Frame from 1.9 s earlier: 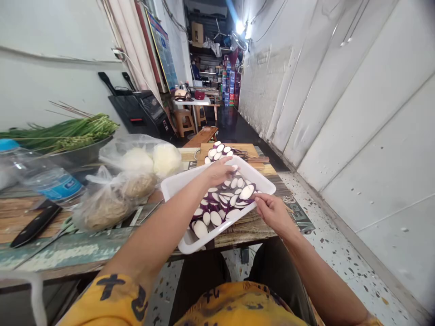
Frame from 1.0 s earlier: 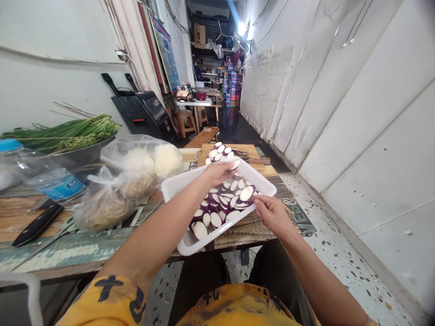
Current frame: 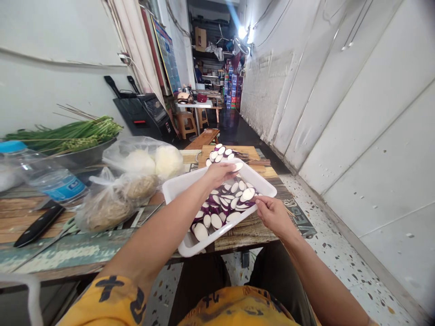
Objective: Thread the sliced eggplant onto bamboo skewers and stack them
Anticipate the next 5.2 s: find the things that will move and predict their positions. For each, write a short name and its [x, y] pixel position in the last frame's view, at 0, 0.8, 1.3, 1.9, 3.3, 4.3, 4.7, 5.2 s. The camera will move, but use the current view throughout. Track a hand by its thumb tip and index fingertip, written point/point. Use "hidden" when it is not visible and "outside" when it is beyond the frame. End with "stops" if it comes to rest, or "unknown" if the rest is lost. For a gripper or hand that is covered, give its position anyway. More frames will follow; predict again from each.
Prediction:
bamboo skewer with eggplant: [248, 195] [251, 196] [252, 193] [250, 184] [249, 194] [250, 193] stops
eggplant slice: [237, 167] [241, 169] [242, 169] [248, 172] [247, 181] stops
left hand: [236, 167]/[236, 166] [240, 169]/[240, 168] [240, 169]/[242, 169] [248, 173]/[245, 175] [235, 168]/[236, 166] [237, 167]/[240, 166] [242, 169]/[242, 168] [239, 164]/[239, 164]
right hand: [256, 201]/[254, 209] [255, 197]/[250, 204] [256, 196]/[248, 198] [257, 190]/[251, 193] [257, 199]/[251, 202] [257, 198]/[253, 205] [258, 195]/[251, 197] [257, 197]/[249, 199]

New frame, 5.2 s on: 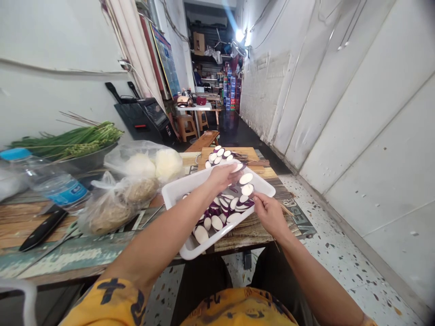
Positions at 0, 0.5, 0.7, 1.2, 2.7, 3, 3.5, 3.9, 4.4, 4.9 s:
bamboo skewer with eggplant: [247, 190] [250, 189] [250, 188] [249, 191] [249, 189] [250, 189] [252, 188] [253, 185] [257, 185] [255, 188]
eggplant slice: [246, 178] [249, 177] [249, 176] [247, 180] [248, 177] [249, 177] [251, 176] [253, 172] [257, 171] [254, 176]
eggplant slice: [237, 168] [240, 167] [242, 166] [241, 170] [239, 165] [240, 164] [242, 164] [246, 166] [250, 165] [246, 167]
left hand: [238, 165]/[238, 165] [240, 165]/[244, 164] [242, 164]/[245, 164] [241, 165]/[242, 167] [239, 162]/[240, 162] [240, 162]/[241, 162] [243, 161]/[244, 161] [246, 163]/[247, 162] [252, 164]/[252, 163] [246, 163]/[247, 163]
right hand: [255, 197]/[248, 200] [257, 196]/[250, 195] [258, 196]/[250, 194] [254, 201]/[246, 201] [255, 199]/[247, 199] [256, 199]/[249, 194] [258, 199]/[252, 192] [259, 196]/[253, 189] [264, 195]/[258, 188] [263, 199]/[255, 192]

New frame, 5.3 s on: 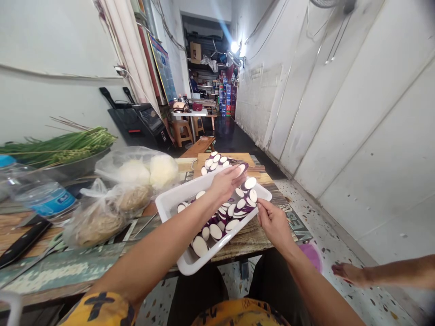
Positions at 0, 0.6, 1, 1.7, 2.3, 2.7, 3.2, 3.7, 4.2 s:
bamboo skewer with eggplant: [253, 196] [251, 194] [251, 194] [251, 195] [251, 195] [251, 194] [251, 194] [250, 190] [244, 180]
eggplant slice: [250, 183] [250, 180] [249, 180] [248, 183] [249, 182] [249, 181] [249, 181] [250, 177] [243, 168]
left hand: [242, 169]/[242, 166] [242, 168]/[241, 162] [240, 168]/[240, 163] [239, 166]/[238, 166] [240, 168]/[239, 167] [241, 168]/[240, 167] [243, 170]/[242, 170] [248, 172]/[249, 172] [243, 171]/[243, 171]

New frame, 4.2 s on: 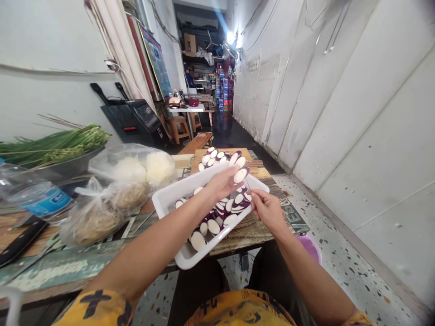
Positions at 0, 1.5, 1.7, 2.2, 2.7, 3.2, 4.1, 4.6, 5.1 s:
bamboo skewer with eggplant: [241, 176] [237, 185] [242, 181] [243, 180] [243, 181] [244, 180] stops
eggplant slice: [239, 163] [235, 171] [240, 167] [241, 167] [241, 166] [242, 166] [242, 168] [247, 168] [247, 169]
left hand: [240, 166]/[240, 166] [230, 159]/[231, 160] [230, 158]/[234, 161] [228, 156]/[233, 161] [232, 159]/[236, 161] [239, 165]/[240, 164] [234, 159]/[242, 165] [230, 162]/[237, 171] [236, 164]/[238, 171]

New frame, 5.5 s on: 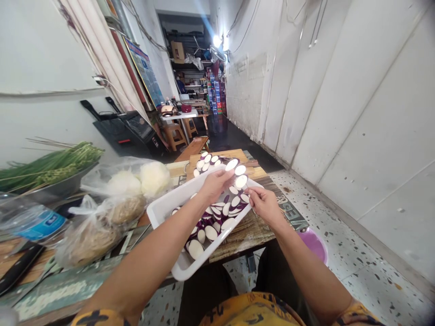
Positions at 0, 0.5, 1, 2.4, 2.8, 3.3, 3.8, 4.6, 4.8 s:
eggplant slice: [232, 165] [229, 164] [237, 162] [229, 175] stops
left hand: [235, 171]/[234, 175] [237, 176]/[238, 172] [231, 192]/[234, 184] [225, 168]/[224, 169] [225, 168]/[224, 168] [226, 169]/[225, 169] stops
right hand: [249, 191]/[244, 195] [246, 191]/[243, 197] [254, 188]/[249, 190] [250, 197]/[244, 200] [250, 197]/[247, 204] stops

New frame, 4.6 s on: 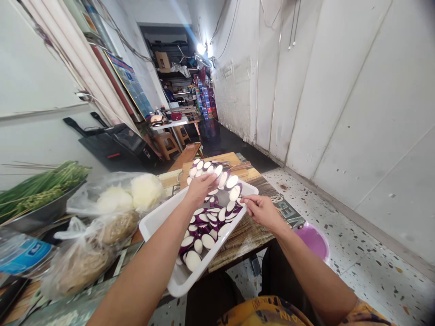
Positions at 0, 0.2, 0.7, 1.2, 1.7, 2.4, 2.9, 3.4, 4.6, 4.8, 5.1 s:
bamboo skewer with eggplant: [235, 193] [235, 194] [236, 197] [237, 195] [237, 197] [237, 197] [233, 202] stops
eggplant slice: [232, 182] [232, 182] [233, 186] [233, 184] [232, 185] [232, 186] [228, 191] stops
eggplant slice: [222, 180] [222, 180] [223, 183] [224, 182] [222, 184] [223, 183] [218, 191] stops
eggplant slice: [217, 171] [217, 172] [216, 176] [213, 173] [216, 176] [214, 175] [206, 175] [202, 177] [206, 172] stops
left hand: [217, 175]/[218, 176] [217, 175]/[217, 178] [215, 174]/[214, 175] [212, 174]/[210, 175] [217, 180]/[217, 175] [214, 174]/[213, 173] [206, 169]/[203, 166] [202, 168]/[201, 168] [209, 172]/[208, 171] stops

